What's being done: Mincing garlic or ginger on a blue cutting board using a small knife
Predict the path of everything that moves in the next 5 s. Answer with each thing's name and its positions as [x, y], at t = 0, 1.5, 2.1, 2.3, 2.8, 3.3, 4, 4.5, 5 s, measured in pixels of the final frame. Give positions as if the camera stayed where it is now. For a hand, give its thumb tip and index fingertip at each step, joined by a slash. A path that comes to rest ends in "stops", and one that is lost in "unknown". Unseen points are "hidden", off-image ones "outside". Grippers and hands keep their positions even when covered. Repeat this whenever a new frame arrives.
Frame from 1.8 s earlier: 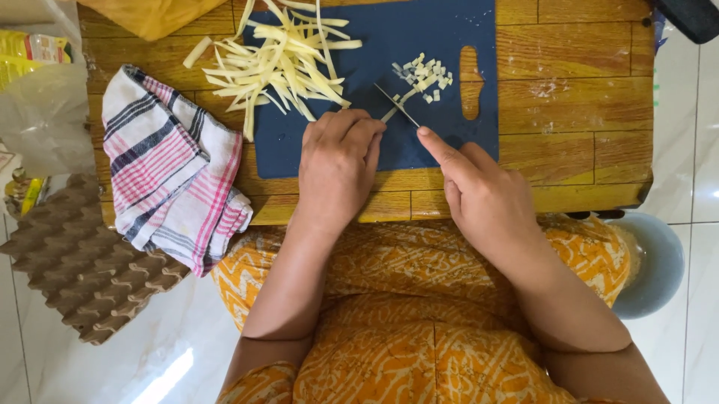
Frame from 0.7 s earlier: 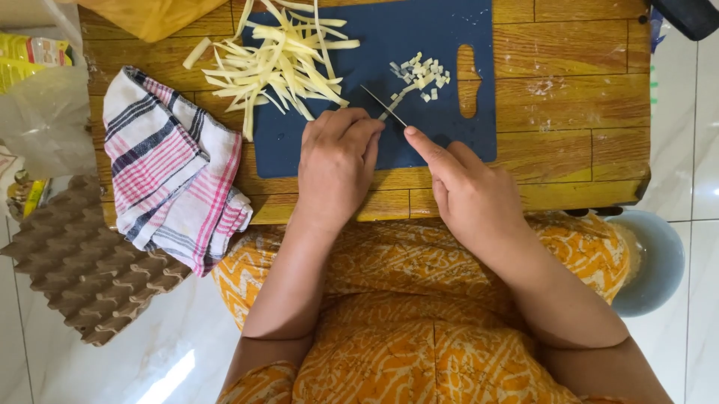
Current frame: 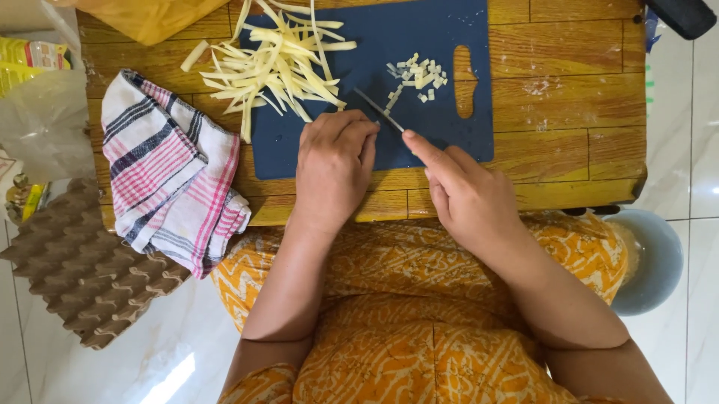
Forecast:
small knife with green and black handle: [407, 134] [428, 141] [428, 141] [429, 150] [424, 147] [421, 142] [431, 147] [423, 142] [427, 138]
thin pale ginger strip: [376, 123] [363, 127] [385, 135] [387, 135] [387, 134] [382, 136] [386, 131] [384, 130] [389, 133]
left hand: [369, 136]/[371, 130] [366, 129]/[359, 107] [376, 138]/[376, 134] [379, 140]/[378, 136] [377, 138]/[374, 140] [374, 144]/[377, 136] [375, 145]/[376, 137] [375, 146]/[376, 141] [384, 148]/[383, 138]
right hand: [438, 170]/[412, 132] [457, 174]/[430, 138] [457, 175]/[432, 141] [461, 184]/[432, 147] [457, 181]/[428, 141] [453, 180]/[424, 139] [463, 185]/[433, 143] [454, 179]/[425, 140] [457, 178]/[430, 135]

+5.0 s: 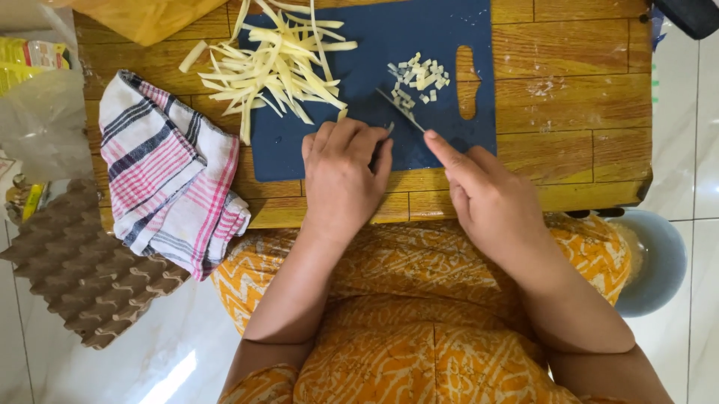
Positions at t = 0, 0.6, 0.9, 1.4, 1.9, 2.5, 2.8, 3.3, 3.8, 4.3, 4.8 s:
small knife with green and black handle: [428, 134] [418, 135] [418, 151] [415, 134] [421, 134] [422, 140] [404, 171] [448, 145] [442, 150] [429, 149] [423, 150]
thin pale ginger strip: [389, 129] [384, 133] [380, 140] [386, 130] hidden hidden hidden hidden hidden hidden hidden
pale yellow ginger strip: [342, 114] [342, 114] [342, 114] [342, 114] [342, 114] [342, 114] [342, 114] [359, 121] [373, 127] [377, 120] [375, 120]
left hand: [384, 144]/[383, 134] [380, 136]/[379, 119] [365, 130]/[365, 108] [378, 138]/[373, 135] [375, 134]/[371, 133] [362, 136]/[360, 115] [348, 134]/[330, 115] [354, 136]/[354, 109] [369, 134]/[370, 122] stops
right hand: [459, 175]/[431, 131] [446, 169]/[423, 131] [453, 186]/[422, 149] [450, 171]/[421, 131] [456, 171]/[427, 131] [459, 174]/[427, 134] [440, 199]/[407, 169] [466, 177]/[454, 135] [467, 177]/[444, 145] [459, 178]/[430, 145] [455, 178]/[425, 144]

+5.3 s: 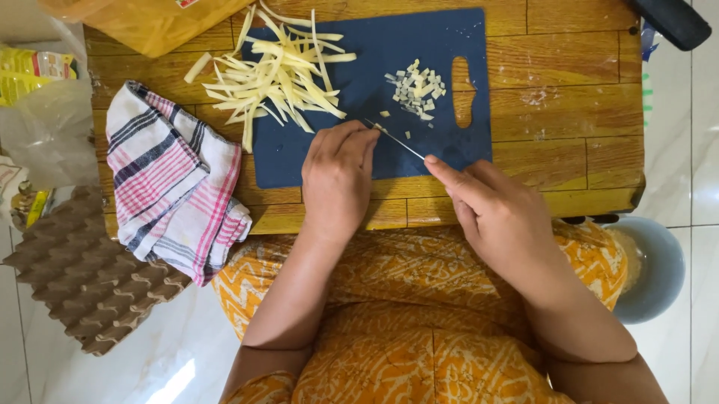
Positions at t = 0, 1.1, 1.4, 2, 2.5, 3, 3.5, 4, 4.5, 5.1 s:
small knife with green and black handle: [428, 160] [436, 158] [420, 160] [424, 164] [438, 155] [421, 171] [432, 180] [446, 149] [443, 171] [437, 169]
pale yellow ginger strip: [375, 127] [374, 130] [373, 133] [373, 132] [370, 138] [368, 141] [370, 144] [374, 139] stops
left hand: [369, 141]/[370, 131] [365, 140]/[367, 133] [363, 143]/[363, 139] [367, 143]/[363, 140] [364, 146]/[361, 141] [362, 153]/[359, 144] [361, 152]/[360, 148] [377, 145]/[377, 137] [372, 145]/[372, 139] [367, 147]/[371, 135]
right hand: [458, 189]/[429, 156] [461, 188]/[436, 153] [448, 190]/[423, 155] [449, 194]/[426, 161] [460, 184]/[440, 145] [449, 203]/[425, 169] [461, 211]/[433, 170] [467, 173]/[448, 139] [469, 198]/[444, 162] [466, 200]/[441, 163]

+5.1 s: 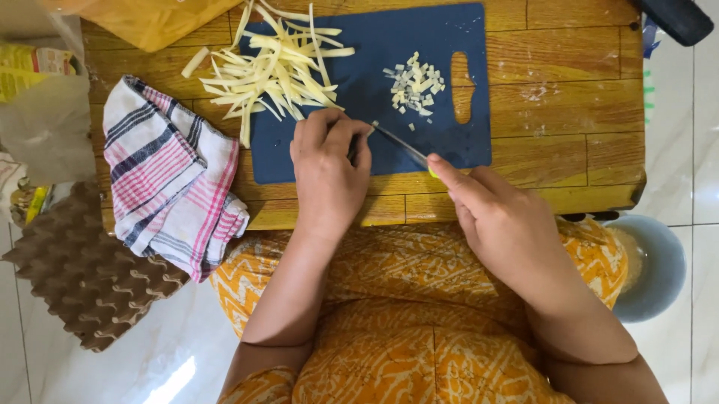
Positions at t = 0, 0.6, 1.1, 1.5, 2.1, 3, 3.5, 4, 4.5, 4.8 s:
small knife with green and black handle: [431, 163] [433, 155] [434, 153] [430, 153] [419, 144] [415, 156] [417, 155] [415, 157] [419, 154] [413, 158]
right hand: [461, 193]/[436, 156] [461, 185]/[434, 146] [465, 184]/[438, 148] [462, 184]/[433, 146] [450, 174]/[422, 136] [443, 185]/[417, 146] [445, 184]/[419, 144] [440, 186]/[415, 147] [444, 183]/[418, 145] [437, 185]/[413, 150]

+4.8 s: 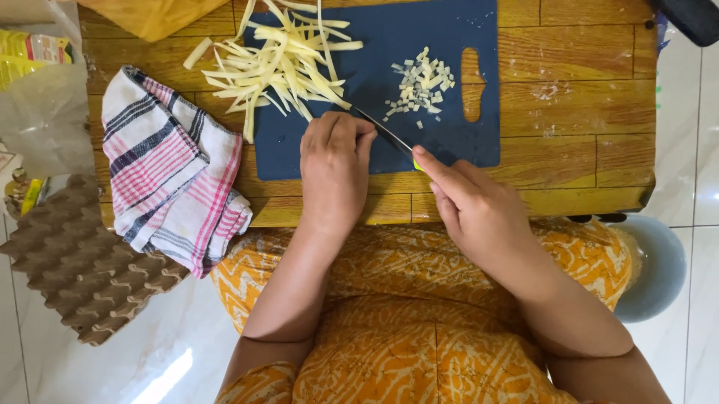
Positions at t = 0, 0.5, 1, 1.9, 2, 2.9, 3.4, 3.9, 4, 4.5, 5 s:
small knife with green and black handle: [417, 155] [460, 88] [491, 43] [507, 27] [505, 26] [512, 21] [501, 20] [499, 40] [494, 45] [477, 64] [466, 75]
pile of minced ginger: [422, 83] [422, 83] [413, 61] hidden hidden [392, 47] stops
left hand: [368, 136]/[365, 135] [383, 136]/[395, 101] [386, 78]/[392, 62] [465, 77]/[472, 18] [461, 60]/[455, 24] [432, 204]/[461, 157] [456, 155]/[450, 150] [494, 207]/[500, 180] [480, 210]/[453, 205] [345, 131]/[354, 117] [329, 97]/[328, 94]
right hand: [440, 182]/[417, 147] [474, 112]/[475, 70] [495, 79]/[511, 35] [507, 64]/[526, 17] [507, 65]/[524, 19] [511, 60]/[531, 11] [503, 58]/[518, 12] [503, 78]/[518, 34] [501, 80]/[513, 38] [483, 98]/[496, 57] [472, 104]/[474, 66]

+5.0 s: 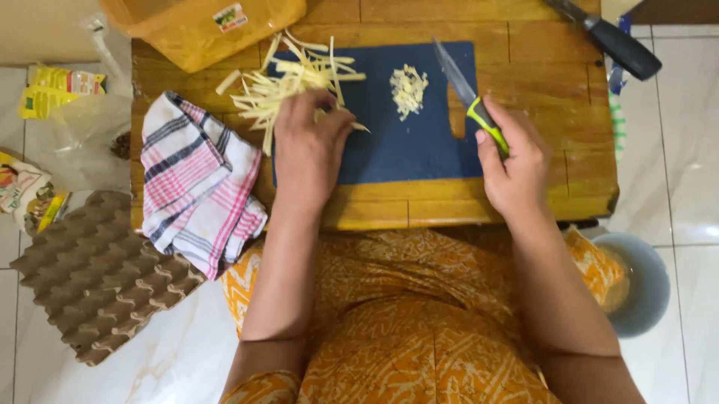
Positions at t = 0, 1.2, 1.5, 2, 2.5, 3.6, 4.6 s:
small knife with green and black handle: [474, 107] [431, 149] [429, 155] [429, 156] [424, 157] [425, 160] [424, 163]
tapered pale yellow ginger strip: [355, 126] [380, 126] [381, 125] [378, 127] [378, 127] [376, 129] [373, 133]
left hand: [352, 125]/[352, 122] [371, 143]/[370, 133] [370, 144]/[372, 132] [369, 145]/[373, 128] [369, 148]/[374, 127] [368, 145]/[370, 133] [366, 145]/[365, 139]
right hand: [480, 131]/[481, 99] [464, 193]/[435, 144] [464, 198]/[434, 148] [460, 196]/[433, 153] [456, 198]/[428, 154] [457, 199]/[427, 155] [456, 202]/[425, 159]

